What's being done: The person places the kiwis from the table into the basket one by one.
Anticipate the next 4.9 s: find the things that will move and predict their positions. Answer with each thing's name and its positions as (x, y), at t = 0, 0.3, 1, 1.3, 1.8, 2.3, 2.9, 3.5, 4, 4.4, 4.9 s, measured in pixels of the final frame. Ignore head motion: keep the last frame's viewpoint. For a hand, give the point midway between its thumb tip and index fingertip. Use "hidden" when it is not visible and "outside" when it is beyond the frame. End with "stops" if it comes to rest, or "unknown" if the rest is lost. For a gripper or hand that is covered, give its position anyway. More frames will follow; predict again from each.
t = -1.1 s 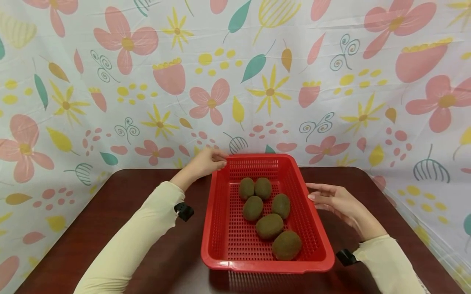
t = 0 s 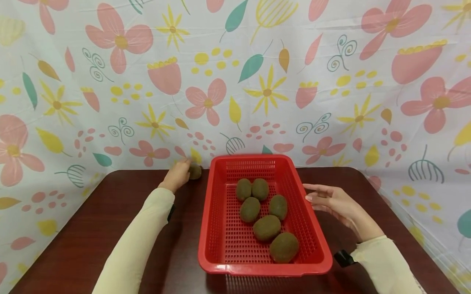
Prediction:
brown kiwi: (194, 171) (194, 171) (194, 172) (194, 172) (193, 172) (191, 172) (189, 168) (190, 159) (198, 149) (216, 144) (228, 158)
left hand: (199, 167) (199, 170) (200, 176) (198, 173) (197, 173) (195, 174) (194, 171) (197, 160) (207, 151) (224, 147) (239, 157)

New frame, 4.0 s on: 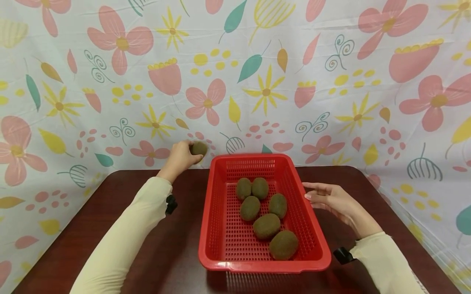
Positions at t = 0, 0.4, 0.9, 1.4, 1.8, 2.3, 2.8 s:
brown kiwi: (199, 149) (216, 144) (228, 157) (229, 177) (231, 185) (232, 190) (232, 190)
left hand: (207, 150) (224, 146) (238, 156) (241, 173) (243, 179) stops

